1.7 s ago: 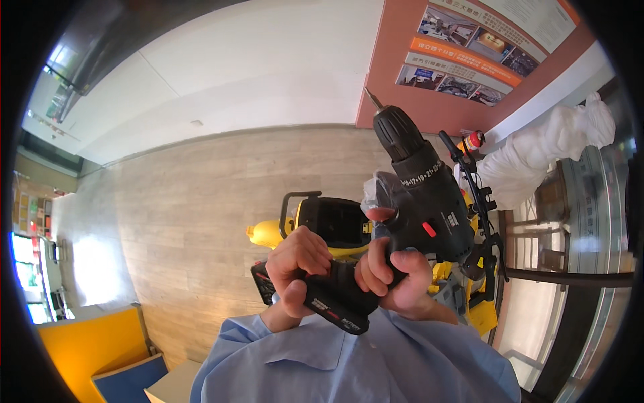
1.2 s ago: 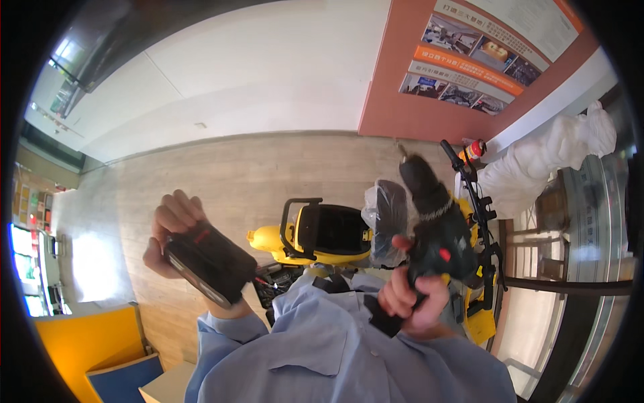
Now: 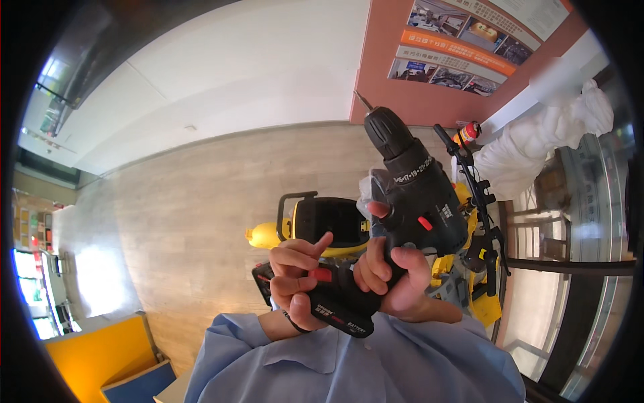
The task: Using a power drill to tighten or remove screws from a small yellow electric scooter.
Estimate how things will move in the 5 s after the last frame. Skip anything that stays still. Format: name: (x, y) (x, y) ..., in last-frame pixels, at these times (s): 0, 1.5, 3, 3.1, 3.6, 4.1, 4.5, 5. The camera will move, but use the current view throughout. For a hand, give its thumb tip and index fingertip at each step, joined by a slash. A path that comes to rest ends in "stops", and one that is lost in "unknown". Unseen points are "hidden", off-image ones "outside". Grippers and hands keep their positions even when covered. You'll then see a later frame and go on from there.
black cordless power drill: (417, 204) (410, 201) (337, 289) (337, 292) (343, 287) (344, 291) (349, 279) (343, 260)
black drill battery pack: (339, 308) (342, 299) hidden hidden hidden (354, 244) hidden hidden
left hand: (298, 294)/(309, 276) (301, 292)/(312, 276) (337, 313)/(364, 273) (340, 319)/(370, 278) (344, 335)/(373, 282) (346, 333)/(376, 286) (359, 319)/(380, 269) (358, 291)/(369, 250)
right hand: (401, 245)/(372, 201) (389, 250)/(366, 226) (338, 273)/(330, 262) (338, 274)/(331, 263) (340, 283)/(337, 260) (357, 266)/(336, 262) (349, 263)/(340, 252) (335, 271)/(332, 243)

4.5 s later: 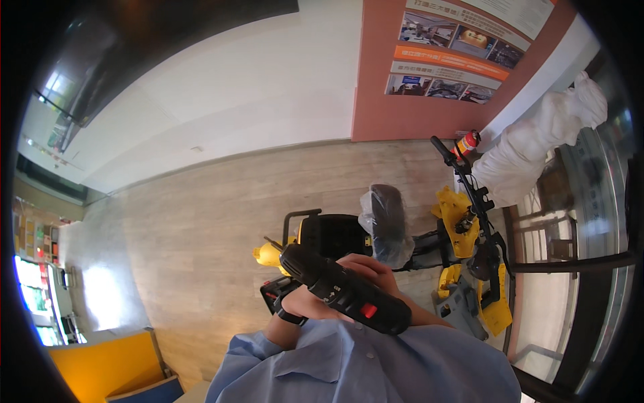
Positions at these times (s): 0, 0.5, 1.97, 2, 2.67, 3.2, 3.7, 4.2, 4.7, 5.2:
black cordless power drill: (346, 290) (344, 271) (368, 255) (369, 253) (340, 233) (338, 245) (338, 246) (340, 254) (340, 250) (338, 248)
black drill battery pack: hidden hidden (363, 308) (364, 306) (364, 268) (369, 261) (370, 237) (372, 242) (373, 239) hidden
left hand: (356, 327)/(374, 279) (355, 301)/(364, 262) (373, 283)/(378, 265) (368, 282)/(371, 269) (307, 341)/(314, 344) (315, 361)/(319, 363) (312, 370)/(315, 373) (331, 384)/(334, 387) (349, 384)/(353, 387) (368, 376)/(371, 379)
right hand: (348, 275)/(338, 265) (335, 284)/(331, 257) (381, 279)/(378, 268) (379, 276)/(376, 266) (346, 244)/(349, 245) (348, 255)/(354, 246) (351, 255)/(355, 244) (350, 249)/(353, 241) stops

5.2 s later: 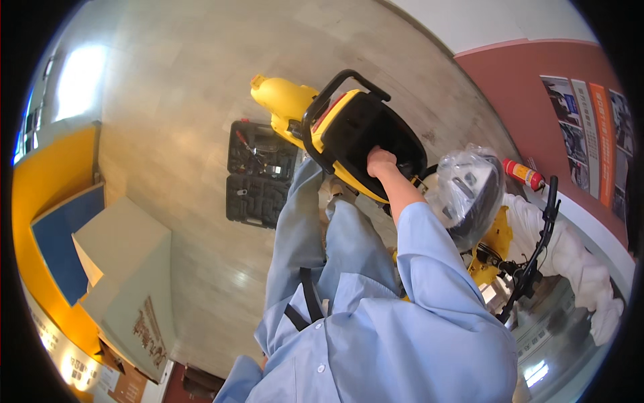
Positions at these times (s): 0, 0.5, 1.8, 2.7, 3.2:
black cordless power drill: (368, 154) (384, 178) (272, 193) stops
left hand: (287, 301)/(288, 303) (270, 281)/(270, 281) (356, 312)/(341, 304) (361, 304)/(346, 298) (349, 304)/(337, 297)
right hand: (373, 167)/(378, 153) (372, 193)/(391, 178) (285, 204)/(287, 196) (317, 205)/(319, 202) (354, 202)/(358, 199)

